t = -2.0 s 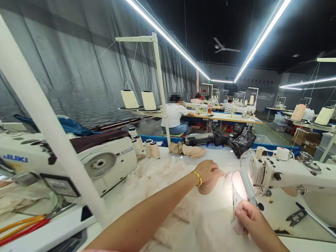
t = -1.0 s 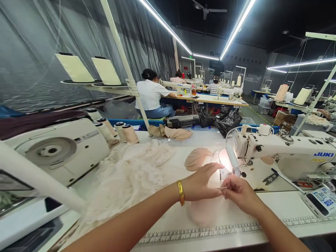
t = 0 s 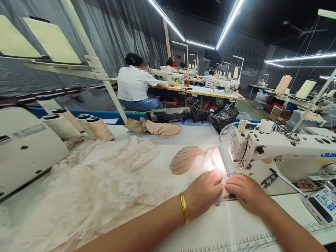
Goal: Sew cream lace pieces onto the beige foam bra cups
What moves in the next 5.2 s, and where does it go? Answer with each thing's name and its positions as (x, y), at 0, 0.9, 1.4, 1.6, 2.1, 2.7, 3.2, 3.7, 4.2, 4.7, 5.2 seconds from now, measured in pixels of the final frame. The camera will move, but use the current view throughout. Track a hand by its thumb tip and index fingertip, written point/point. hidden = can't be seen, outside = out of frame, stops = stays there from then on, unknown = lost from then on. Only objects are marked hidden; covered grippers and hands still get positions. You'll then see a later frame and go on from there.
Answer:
cream lace piece: (206, 168) (205, 166) (206, 161) (207, 161) (207, 160) (207, 165) (207, 202) (196, 215) (200, 208) (206, 200) (203, 203)
beige foam bra cup: (216, 178) (219, 177) (219, 176) (220, 176) (220, 176) (220, 178) (217, 197) (211, 227) (215, 222) (222, 213) (222, 218)
left hand: (215, 189)/(215, 195) (223, 188)/(218, 193) (223, 180)/(221, 181) (223, 179)/(221, 181) (224, 177)/(225, 180) (213, 183)/(223, 179) (189, 238)/(201, 234) (202, 215)/(211, 205) (206, 210)/(212, 201) unknown
right hand: (235, 189)/(224, 191) (237, 189)/(228, 191) (236, 185)/(228, 184) (237, 186)/(228, 185) (237, 185)/(229, 186) (229, 186)/(225, 182) (225, 202)/(226, 184) (224, 227)/(225, 207) (229, 221)/(231, 198) (231, 219)/(238, 193) (234, 216)/(237, 190)

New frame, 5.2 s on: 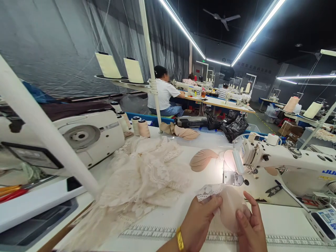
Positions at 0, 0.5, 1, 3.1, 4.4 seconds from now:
cream lace piece: (216, 194) (216, 193) (218, 193) (236, 208) (235, 196)
beige foam bra cup: (230, 208) (231, 207) (233, 205) (236, 193) (233, 187)
left hand: (226, 195)/(225, 191) (225, 193)/(226, 190) (231, 190)/(236, 194) (222, 199)/(229, 207) (220, 184)/(224, 188)

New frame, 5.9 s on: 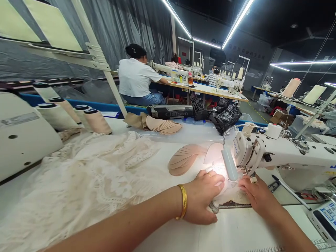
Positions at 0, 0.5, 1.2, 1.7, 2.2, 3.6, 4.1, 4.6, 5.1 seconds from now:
cream lace piece: (230, 192) (228, 190) (228, 188) (229, 189) (229, 189) (223, 181) (222, 172) (214, 161) (200, 171)
beige foam bra cup: (230, 193) (231, 195) (230, 194) (231, 194) (231, 195) (225, 185) (220, 169) (215, 162) (206, 175)
left hand: (213, 221)/(218, 197) (207, 192)/(217, 196) (211, 187)/(220, 189) (212, 187)/(222, 189) (213, 189)/(223, 190) (225, 201)/(218, 201) (225, 186)/(222, 185) (202, 174)/(211, 171) (224, 186)/(221, 193)
right hand: (246, 186)/(240, 189) (238, 189)/(232, 193) (239, 186)/(232, 180) (243, 180)/(240, 181) (243, 181)/(239, 180) (236, 195)/(231, 198) (236, 186)/(231, 184) stops

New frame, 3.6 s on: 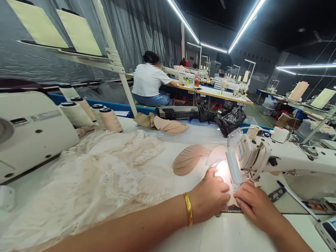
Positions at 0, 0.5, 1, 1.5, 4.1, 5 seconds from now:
cream lace piece: (227, 183) (225, 175) (218, 162) (204, 172) hidden hidden
beige foam bra cup: (228, 188) (224, 171) (219, 164) (210, 176) hidden hidden
black thread snips: (276, 195) (276, 195) (276, 195) (276, 195) (283, 200) (283, 219)
left hand: (228, 204)/(221, 203) (228, 188)/(226, 187) (205, 175)/(214, 172) (227, 189)/(224, 195) unknown
right hand: (239, 199)/(234, 202) (240, 189)/(234, 187) (240, 189)/(236, 189) (240, 189)/(236, 189) (287, 204)/(275, 192) (230, 229)/(226, 233)

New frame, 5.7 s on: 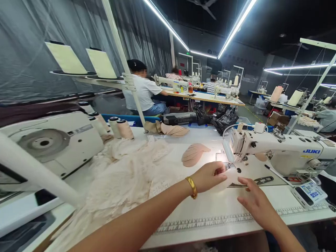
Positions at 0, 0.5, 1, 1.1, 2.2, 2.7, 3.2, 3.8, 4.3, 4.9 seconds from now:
cream lace piece: (222, 181) (215, 196) (211, 204) (210, 201) hidden (210, 191) (211, 195) (211, 194) (236, 228) (216, 169)
beige foam bra cup: hidden hidden hidden hidden hidden hidden hidden (209, 180) (209, 241) (214, 177)
stack of beige foam bra cups: (175, 130) (175, 130) (175, 130) (175, 130) (174, 130) (169, 153) (165, 153) stops
left hand: (227, 179)/(223, 179) (219, 181)/(215, 182) (216, 183)/(205, 189) (216, 182)/(204, 188) (183, 131)/(180, 127) (175, 157)/(173, 145) (172, 137)/(169, 138) (211, 176)/(216, 174) (224, 232)/(229, 208) (213, 172)/(200, 173)
right hand: (238, 194)/(237, 180) (228, 196)/(230, 196) (223, 185)/(224, 193) (225, 182)/(224, 191) unknown

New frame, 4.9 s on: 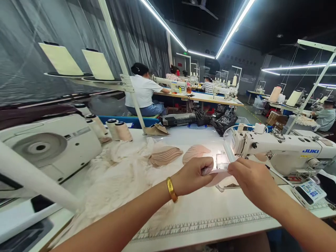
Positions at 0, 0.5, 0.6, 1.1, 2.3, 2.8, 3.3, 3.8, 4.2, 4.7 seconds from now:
cream lace piece: (218, 170) (202, 164) (200, 166) (198, 170) (199, 170) (204, 162) (204, 161) (216, 181) (214, 194) (214, 194)
beige foam bra cup: (216, 178) (214, 174) (213, 174) (213, 173) (215, 174) (220, 171) (218, 166) (221, 183) (222, 198) (224, 199)
left hand: (215, 173)/(202, 175) (214, 183)/(215, 188) (215, 182)/(213, 186) (219, 181)/(217, 186) (223, 179)/(221, 184) (226, 174)/(224, 177) (224, 173)/(223, 173) (224, 206)/(226, 194) (211, 185)/(210, 183) (217, 184)/(220, 185)
right hand: (234, 169)/(231, 175) (226, 182)/(224, 187) (230, 179)/(224, 184) (234, 183)/(228, 186) (233, 180)/(227, 181) (235, 177)/(228, 174) (235, 176)/(230, 175) (225, 175)/(224, 169) (234, 206)/(238, 183) (236, 210)/(240, 187)

